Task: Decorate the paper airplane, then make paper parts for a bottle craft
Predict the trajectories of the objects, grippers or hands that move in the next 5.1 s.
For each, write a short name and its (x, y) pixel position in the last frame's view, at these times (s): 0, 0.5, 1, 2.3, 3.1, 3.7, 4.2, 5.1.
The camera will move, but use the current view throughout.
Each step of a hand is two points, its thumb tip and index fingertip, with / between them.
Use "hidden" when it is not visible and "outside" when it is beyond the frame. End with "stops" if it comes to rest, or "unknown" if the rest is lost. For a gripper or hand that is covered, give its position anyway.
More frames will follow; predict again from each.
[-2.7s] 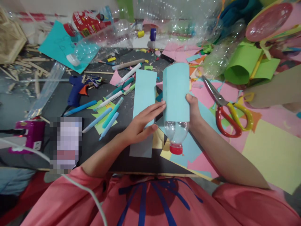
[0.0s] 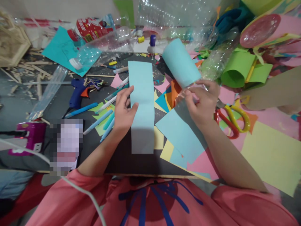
plastic bottle wrapped in light blue paper: (184, 70) (172, 78) stops
light blue paper strip: (142, 107) (149, 105) (155, 97) (153, 131) (155, 129) stops
left hand: (139, 102)/(134, 88) (144, 107)/(142, 92) (143, 109)/(145, 105) (152, 113)/(154, 110) (150, 112)/(152, 110) (152, 110)/(149, 106) (153, 110)/(150, 107) (149, 109)/(151, 108)
right hand: (187, 92)/(183, 96) (157, 124)/(146, 120) (158, 115)/(174, 124) (157, 114)/(160, 114) (158, 112)/(162, 113) stops

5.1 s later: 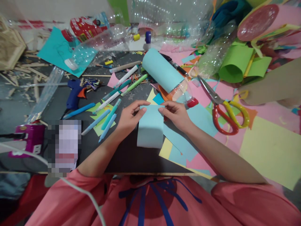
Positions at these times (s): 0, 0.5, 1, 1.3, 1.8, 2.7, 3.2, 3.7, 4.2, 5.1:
light blue paper strip: (151, 126) (150, 136) (158, 109) (159, 101) (160, 98) (160, 96) (161, 95) stops
left hand: (147, 108)/(149, 107) (150, 117)/(155, 111) (147, 114)/(148, 102) (144, 107)/(137, 93) (140, 103)/(129, 98) (139, 103)/(138, 101) (140, 104)/(140, 97) (142, 105)/(139, 92) (142, 108)/(140, 90) (144, 112)/(141, 89)
right hand: (156, 109)/(159, 112) (154, 116)/(158, 121) (171, 94)/(175, 103) (179, 88)/(180, 100) (183, 87)/(182, 100) (184, 87)/(182, 99) (183, 87)/(184, 98) (183, 87)/(183, 98) (185, 87)/(183, 97) (186, 88)/(187, 96)

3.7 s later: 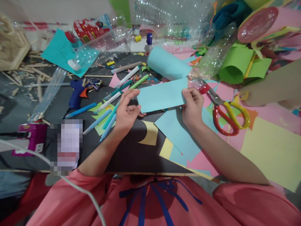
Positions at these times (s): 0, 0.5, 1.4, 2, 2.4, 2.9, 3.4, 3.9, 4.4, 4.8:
light blue paper strip: (162, 95) (164, 96) (164, 95) (160, 114) (159, 109) (158, 113) (152, 111) stops
black pen: hidden hidden hidden hidden hidden hidden hidden hidden (172, 50) (194, 95)
left hand: (143, 105)/(140, 92) (143, 109)/(141, 90) (145, 112)/(142, 90) (150, 118)/(151, 104) (148, 114)/(152, 106) (156, 122)/(160, 118) (163, 135)/(172, 124) (165, 135)/(173, 124) (165, 136)/(173, 124) (162, 136)/(168, 124)
right hand: (184, 88)/(184, 98) (185, 88)/(184, 98) (187, 88)/(187, 96) (169, 97)/(172, 102) (166, 100)/(169, 88) (161, 104)/(158, 92) (170, 98)/(167, 95) (185, 60)/(181, 62) (180, 60)/(183, 59) (168, 90)/(178, 93)

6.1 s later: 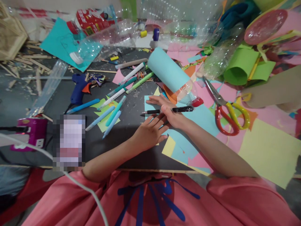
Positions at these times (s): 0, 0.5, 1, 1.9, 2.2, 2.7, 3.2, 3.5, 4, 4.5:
black pen: (168, 110) (168, 110) (175, 115) (168, 116) (168, 116) (169, 116) (169, 116) (169, 115) (168, 116) (173, 111)
left hand: (166, 135)/(166, 126) (168, 139)/(170, 127) (169, 143)/(172, 129) (169, 142)/(169, 131) (168, 142)/(168, 131) (169, 142)/(169, 131) (168, 142)/(168, 131) (168, 142)/(168, 131) (168, 142)/(168, 131) (159, 131)/(166, 124)
right hand: (161, 106)/(145, 101) (161, 107)/(145, 101) (158, 109)/(151, 109) (150, 115)/(149, 117) (150, 114)/(149, 117) (151, 114)/(148, 116) (151, 114)/(149, 115) (152, 112)/(149, 114) (150, 114)/(148, 116) (153, 109)/(150, 109)

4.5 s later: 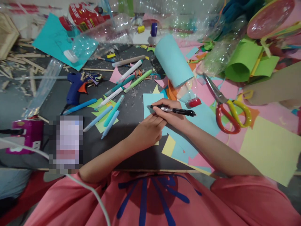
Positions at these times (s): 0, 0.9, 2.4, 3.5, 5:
black pen: (173, 110) (169, 113) (171, 112) (178, 105) (185, 98)
left hand: (159, 130)/(165, 123) (160, 131)/(165, 124) (161, 131)/(165, 122) (161, 132)/(164, 117) (160, 130)/(163, 117)
right hand: (152, 108)/(150, 109) (150, 110)/(148, 113) (153, 107)/(151, 112) (157, 103)/(157, 106) (162, 95)/(169, 104)

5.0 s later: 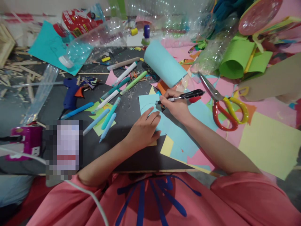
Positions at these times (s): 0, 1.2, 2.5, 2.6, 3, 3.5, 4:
black pen: (180, 97) (181, 95) (183, 93) (183, 92) (182, 91) stops
right hand: (158, 96)/(166, 104) (160, 95)/(167, 103) (159, 94)/(168, 103) (160, 95)/(169, 103) (162, 95)/(170, 103) (162, 97)/(171, 104) (163, 99)/(172, 103)

